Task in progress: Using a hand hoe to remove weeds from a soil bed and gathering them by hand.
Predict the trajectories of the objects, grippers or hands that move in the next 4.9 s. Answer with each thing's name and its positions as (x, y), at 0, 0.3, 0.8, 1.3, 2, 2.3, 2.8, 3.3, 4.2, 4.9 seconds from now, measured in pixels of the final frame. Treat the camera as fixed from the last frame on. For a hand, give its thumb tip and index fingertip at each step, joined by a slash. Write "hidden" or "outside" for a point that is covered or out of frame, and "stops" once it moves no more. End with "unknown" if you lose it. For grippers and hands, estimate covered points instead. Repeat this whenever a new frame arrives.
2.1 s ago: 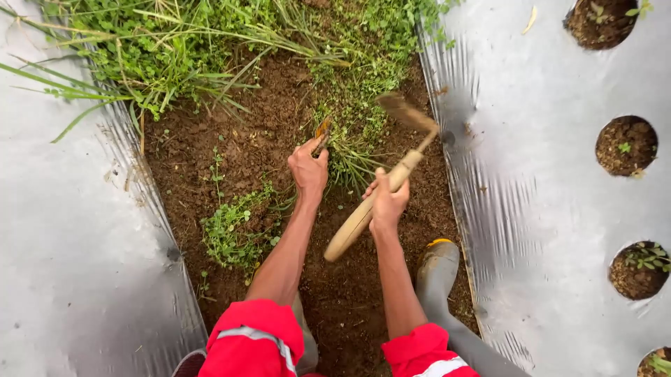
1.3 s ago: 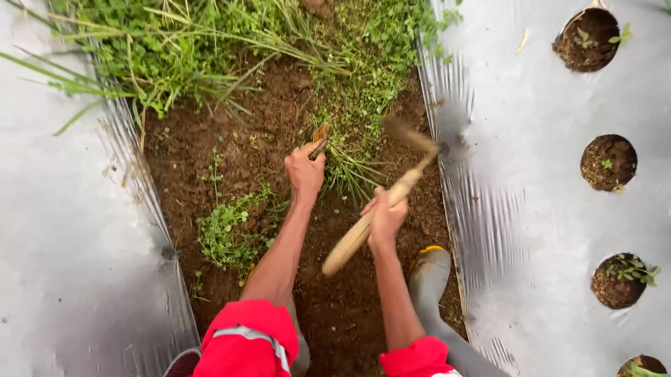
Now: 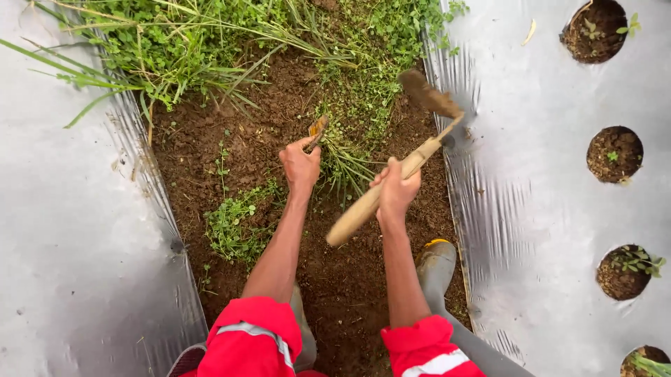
hand hoe with wooden handle: (409, 165) (373, 174) (375, 158) (365, 179) (378, 159) (382, 154) (381, 157) (378, 177) (378, 181) (388, 183)
dirty orange and brown wrapper scrap: (316, 133) (313, 139) (313, 142) (317, 140) (335, 134) (327, 142) (312, 135) (325, 144) (310, 163) (298, 168)
clump of long-bladed grass weeds: (344, 164) (344, 164) (344, 164) (343, 152) (356, 145) (363, 147) (364, 161) (350, 183) (344, 185) (342, 185)
left hand: (319, 153)/(317, 140) (318, 157)/(314, 146) (318, 160)/(314, 148) (328, 156)/(299, 121) (347, 151)/(320, 133) (338, 159)/(318, 146) (329, 158)/(317, 154) (335, 168)/(318, 162) (326, 185)/(305, 180) (323, 186)/(315, 189)
right hand: (389, 162)/(395, 158) (358, 178)/(361, 175) (360, 163)/(362, 162) (354, 191)/(357, 188) (369, 163)/(376, 164) (373, 160)/(379, 161) (374, 160)/(382, 158) (368, 180)/(375, 179) (368, 185)/(370, 186) (376, 188)/(380, 189)

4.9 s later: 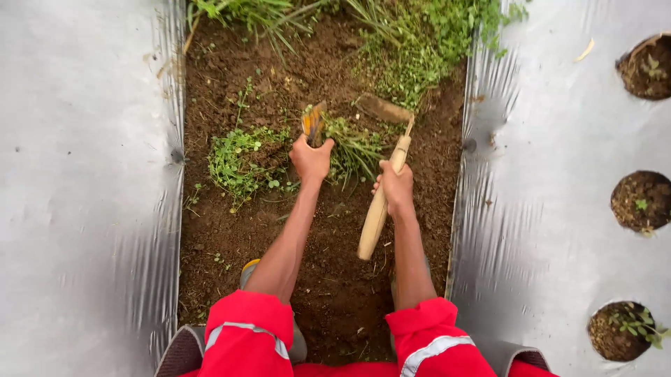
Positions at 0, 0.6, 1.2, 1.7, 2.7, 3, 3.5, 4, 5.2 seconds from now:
hand hoe with wooden handle: (395, 161) (333, 201) (268, 179) (361, 150) (428, 128) (426, 134) (433, 135) (457, 124) (435, 140)
dirty orange and brown wrapper scrap: (313, 124) (296, 112) (195, 91) (224, 106) (211, 124) stops
clump of long-bladed grass weeds: (349, 147) (326, 147) (248, 126) (268, 142) (258, 139) stops
left hand: (331, 144)/(323, 144) (312, 135)/(306, 141) (217, 123)/(201, 117) (253, 132)/(211, 106) (463, 73)/(455, 67) (451, 66)/(448, 55) (395, 64)/(389, 37) (402, 77)/(405, 86) (428, 86)/(443, 63)
right hand: (382, 162)/(386, 167) (322, 199)/(327, 203) (256, 182)/(264, 177) (348, 149)/(353, 148) (418, 124)/(417, 132) (420, 129)/(418, 135) (426, 130)/(423, 136) (450, 117)/(445, 124) (428, 136)/(428, 143)

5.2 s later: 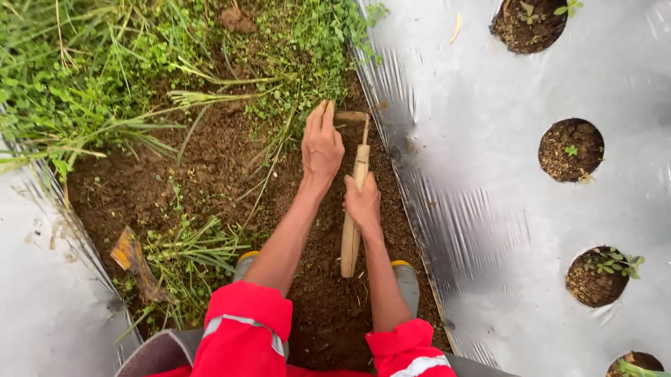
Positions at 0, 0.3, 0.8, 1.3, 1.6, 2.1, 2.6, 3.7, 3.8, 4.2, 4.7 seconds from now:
hand hoe with wooden handle: (359, 176) (383, 157) (355, 171) (385, 162) (386, 149) (368, 169) (370, 193) (354, 171) (354, 172) (354, 166) (365, 178)
left hand: (329, 127)/(332, 103) (326, 149)/(318, 137) (333, 146)/(330, 141) (336, 152)/(330, 141) (336, 162)/(335, 147) (333, 154)/(334, 141) (349, 153)/(330, 122) (336, 156)/(323, 142) (336, 159)/(324, 146) (337, 153)/(326, 141) (320, 145)/(311, 123)
right hand: (350, 178)/(355, 180) (370, 155)/(374, 161) (345, 172)/(353, 174) (374, 163)/(376, 165) (373, 145)/(376, 146) (358, 172)/(363, 175) (359, 196)/(362, 197) (342, 173)/(349, 177) (343, 174)/(350, 178) (338, 169)/(348, 172) (355, 178)/(360, 180)

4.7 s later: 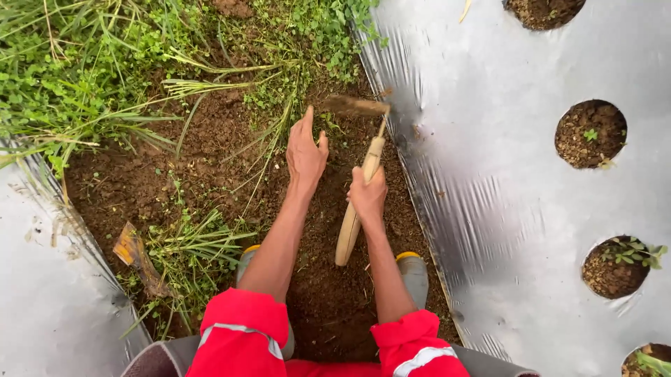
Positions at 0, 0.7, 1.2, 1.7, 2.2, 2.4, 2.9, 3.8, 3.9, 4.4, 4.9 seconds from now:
hand hoe with wooden handle: (368, 168) (373, 146) (358, 165) (354, 173) (385, 163) (391, 160) (362, 181) (343, 186) (348, 187) (338, 186) (348, 172)
left hand: (321, 135)/(311, 111) (326, 142)/(322, 136) (324, 144)/(322, 137) (333, 124)/(313, 101) (335, 146)/(324, 134) (334, 145)/(321, 130) (310, 150)/(309, 136) (281, 141)/(278, 126) (274, 139)/(270, 124) (267, 138)/(259, 122) (294, 110)/(284, 91)
right hand: (358, 169)/(363, 171) (358, 148)/(363, 148) (346, 168)/(353, 171) (341, 175)/(348, 178) (373, 165)/(377, 165) (377, 160)/(380, 162) (349, 180)/(353, 183) (325, 181)/(330, 183) (333, 184)/(338, 186) (320, 187)/(326, 186) (329, 168)/(335, 169)

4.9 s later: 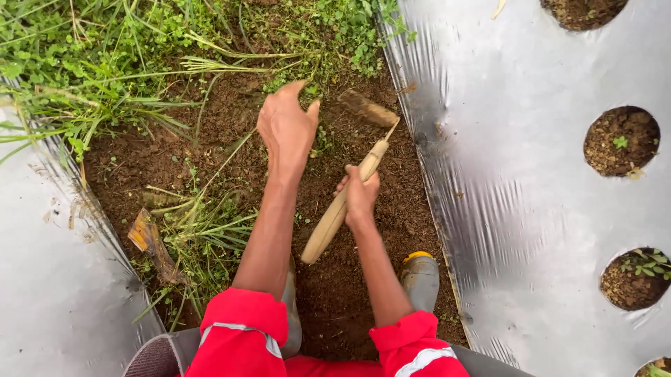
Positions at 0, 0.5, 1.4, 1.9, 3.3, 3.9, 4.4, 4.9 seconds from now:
hand hoe with wooden handle: (365, 170) (377, 148) (357, 149) (366, 156) (369, 153) (340, 134) (345, 138) (344, 168)
left hand: (314, 105)/(304, 85) (294, 118)/(291, 117) (302, 131)/(300, 131) (309, 112)/(290, 95) (315, 128)/(292, 104) (307, 131)/(298, 118) (307, 132)/(303, 125) (301, 156)/(267, 131)
right hand: (346, 165)/(351, 166) (363, 149)/(367, 147) (344, 150)/(354, 153) (354, 156)/(356, 158) (359, 160)/(364, 159) (331, 139)/(338, 136) (333, 141)/(339, 142) (332, 168)/(337, 171)

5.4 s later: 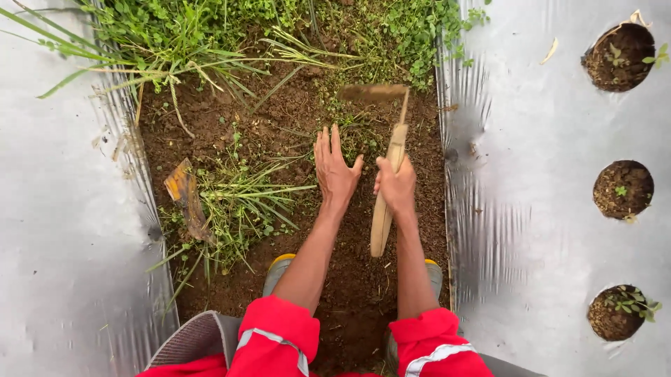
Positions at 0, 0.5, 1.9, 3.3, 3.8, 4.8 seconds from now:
hand hoe with wooden handle: (393, 157) (403, 144) (384, 158) (386, 187) (404, 145) (397, 173)
small bunch of leafy weeds: (356, 134) (356, 134) (353, 130) (363, 140) (356, 146) (352, 149)
left hand: (360, 158)/(335, 126) (361, 157)/(336, 127) (357, 155)/(334, 128) (358, 162)/(338, 110) (348, 167)/(345, 144) (341, 168)/(336, 148)
right hand: (381, 158)/(382, 161) (397, 134)/(390, 149) (370, 152)/(376, 161) (378, 181)/(378, 190) (392, 146)/(396, 150) (388, 169)/(388, 177)

